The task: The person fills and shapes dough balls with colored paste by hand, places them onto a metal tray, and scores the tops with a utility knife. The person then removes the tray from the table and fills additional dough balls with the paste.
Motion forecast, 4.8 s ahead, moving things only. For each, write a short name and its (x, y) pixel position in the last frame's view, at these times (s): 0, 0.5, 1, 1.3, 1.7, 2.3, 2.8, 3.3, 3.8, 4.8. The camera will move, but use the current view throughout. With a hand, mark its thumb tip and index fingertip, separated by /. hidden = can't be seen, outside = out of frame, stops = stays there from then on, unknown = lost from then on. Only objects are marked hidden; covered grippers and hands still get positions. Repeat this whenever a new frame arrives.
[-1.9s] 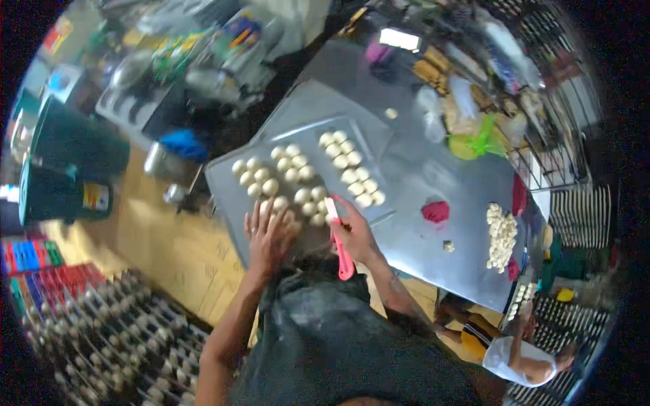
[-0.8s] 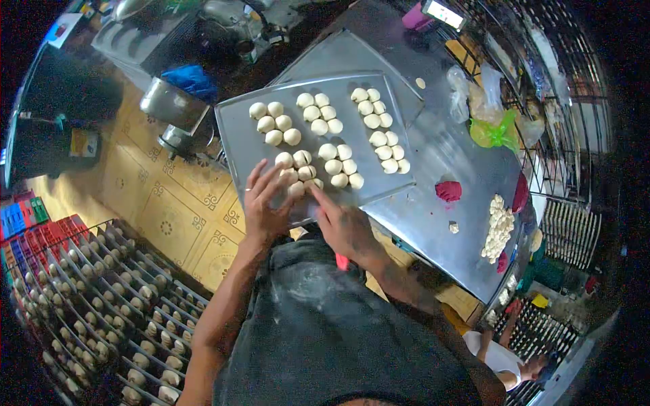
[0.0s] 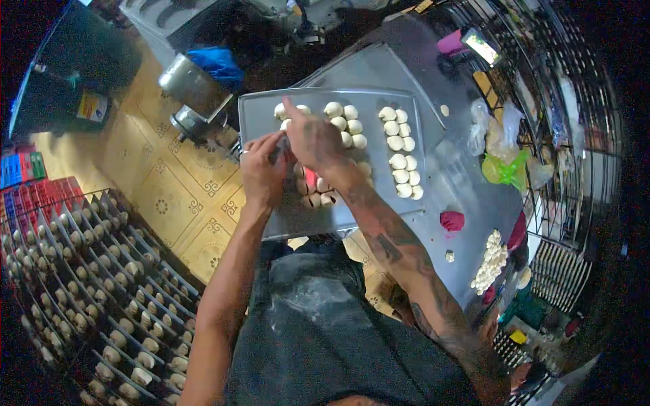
red utility knife: (307, 162) (331, 160) (360, 153) (385, 192) (398, 201) (381, 250) (394, 225) (398, 233) (400, 264) (438, 221)
left hand: (286, 152)/(282, 137) (303, 147)/(299, 132) (335, 141)/(335, 128) (342, 139)/(343, 126) (356, 143)/(356, 128) (346, 198)/(344, 184) (373, 206)/(375, 190) (366, 207)/(367, 189) (370, 208)/(371, 194) (418, 197)/(420, 184)
right hand: (291, 126)/(288, 98) (318, 127)/(315, 104) (349, 125)/(345, 101) (370, 155)/(362, 131) (385, 169)/(379, 146) (373, 216)/(373, 188) (385, 192)/(387, 164) (386, 200)/(388, 172) (390, 229)/(390, 207) (431, 195)/(431, 176)

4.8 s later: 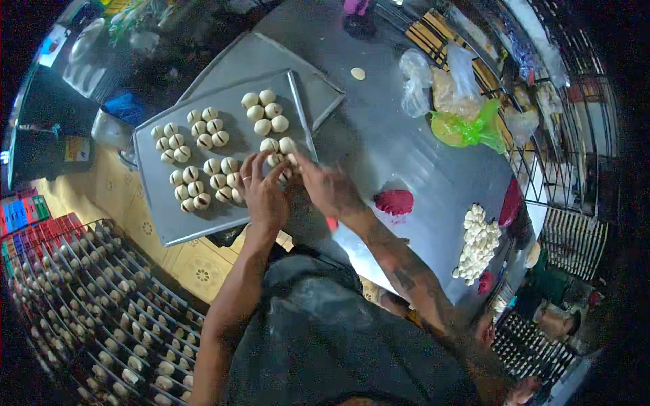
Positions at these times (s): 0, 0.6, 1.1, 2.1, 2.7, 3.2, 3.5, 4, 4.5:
red utility knife: (324, 206) (269, 140) (291, 136) (325, 219) (298, 173) (308, 243) (312, 240) (310, 214) (310, 235)
metal tray of dough balls: (230, 154) (230, 154) (230, 154) (227, 156) (200, 174) (230, 163) (233, 163) (234, 150) (226, 154)
left hand: (291, 181)/(286, 165) (249, 132)/(243, 116) (265, 124)/(262, 111) (138, 185)/(141, 187) (147, 242)/(159, 233) (190, 262)/(200, 267) (174, 257)/(182, 264) (184, 245)/(189, 248) (211, 278)/(214, 274)
right hand: (306, 175)/(300, 153) (252, 108)/(246, 87) (274, 105)/(269, 85) (319, 178)/(325, 182) (294, 133)/(302, 142) (294, 233)/(301, 211) (300, 232)/(307, 223) (295, 207)/(307, 210) (298, 223)/(301, 227)

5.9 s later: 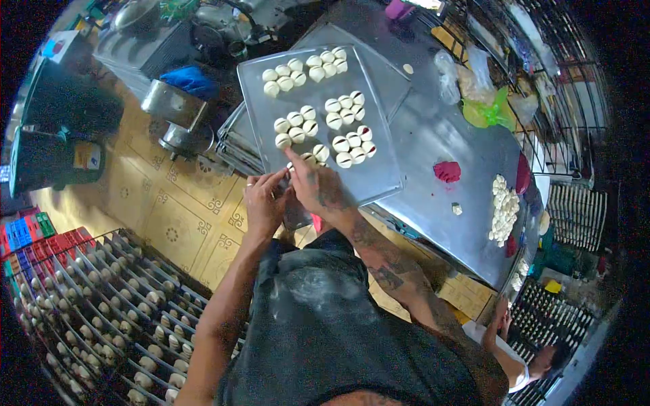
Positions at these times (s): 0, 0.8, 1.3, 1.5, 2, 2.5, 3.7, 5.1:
red utility knife: (312, 206) (346, 217) (360, 190) (373, 214) (397, 211) (408, 214) (314, 194) (371, 150)
left hand: (290, 190)/(287, 170) (311, 181)/(308, 171) (333, 167)/(332, 158) (338, 161)/(337, 154) (355, 159)/(354, 150) (368, 157)/(367, 145) (276, 139)/(272, 124) (334, 120)/(334, 107)
right hand: (298, 177)/(297, 153) (332, 180)/(327, 154) (352, 166)/(349, 141) (360, 177)/(356, 152) (382, 172)/(379, 147) (395, 189)/(390, 163) (297, 157)/(293, 135) (357, 120)/(353, 101)

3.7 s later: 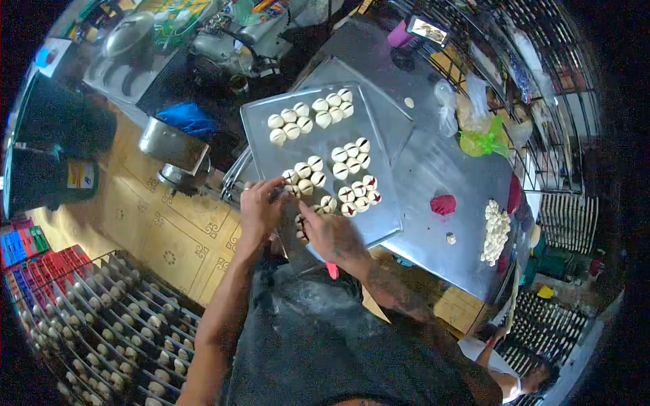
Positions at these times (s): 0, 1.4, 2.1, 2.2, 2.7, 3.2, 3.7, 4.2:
red utility knife: (326, 254) (376, 207) (387, 194) (389, 194) (389, 208) (294, 153) (310, 154) (334, 163)
left hand: (286, 195)/(282, 180) (343, 176)/(343, 162) (363, 164)/(364, 152) (363, 164)/(363, 153) (332, 158)/(327, 148) (274, 135)/(268, 130) (287, 130)/(283, 123) (301, 125)/(298, 118)
right hand: (309, 218)/(304, 195) (365, 176)/(362, 155) (380, 158)/(379, 137) (381, 161)/(379, 139) (380, 177)/(379, 154) (279, 122)/(276, 102) (297, 122)/(295, 103) (319, 133)/(315, 116)

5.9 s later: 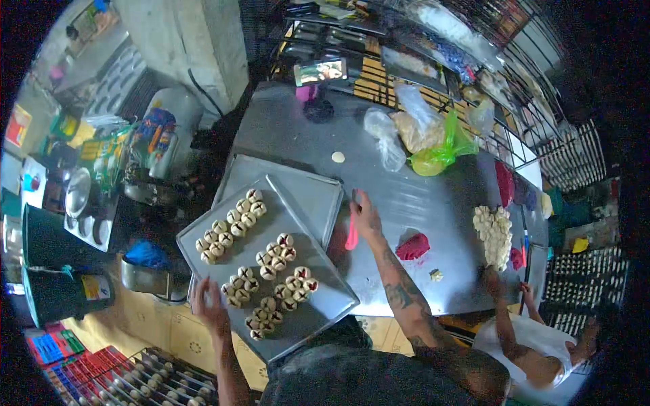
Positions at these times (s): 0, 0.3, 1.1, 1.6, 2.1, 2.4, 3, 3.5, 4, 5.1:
metal tray of dough balls: (265, 266) (265, 266) (328, 295) (498, 98) (473, 12) (482, 12) hidden hidden hidden hidden
small dough piece: (436, 275) (436, 275) (436, 275) (436, 275) (436, 275) (435, 274) (434, 271) (383, 287) (374, 276) (390, 276)
left hand: (216, 288)/(209, 281) (240, 348)/(244, 346) (289, 370)/(282, 348) (361, 258)/(360, 228) (327, 305)/(321, 291) (322, 302)/(320, 290) (395, 294)/(393, 295) (396, 288)/(393, 286) (385, 281)/(379, 280) (392, 281)/(390, 280)
right hand: (353, 206)/(358, 188) (355, 231)/(358, 219) (397, 365)/(384, 345) (494, 169)/(492, 162) (477, 26)/(471, 25) (430, 162)/(441, 135) (435, 275)/(438, 275) (432, 255)/(434, 248) (427, 257)/(429, 253) (411, 288)/(407, 280)

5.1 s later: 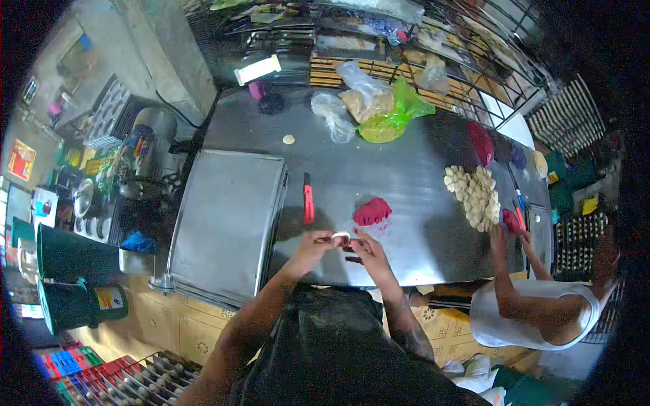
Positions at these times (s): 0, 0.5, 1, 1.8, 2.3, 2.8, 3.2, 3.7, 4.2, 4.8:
small dough piece: (340, 239) (349, 240) (362, 248) (275, 210) (237, 189) (206, 171) stops
small dough piece: hidden hidden hidden hidden hidden (461, 197) (405, 233) (312, 247) (342, 267) (343, 245)
left hand: (335, 240)/(336, 240) (348, 239)/(346, 235) (366, 254)/(365, 245) (265, 200)/(265, 195) (202, 172)/(206, 168) (324, 241)/(320, 230) (387, 243)/(386, 236) (320, 250)/(318, 246) (346, 265)/(342, 262) (349, 237)/(349, 240)
right hand: (353, 244)/(349, 237) (357, 247)/(356, 234) (372, 251)/(373, 246) (280, 204)/(276, 197) (340, 224)/(339, 216) (459, 198)/(463, 196) (411, 235)/(408, 232) (390, 215)/(390, 203) (391, 221)/(390, 215) (354, 252)/(353, 241)

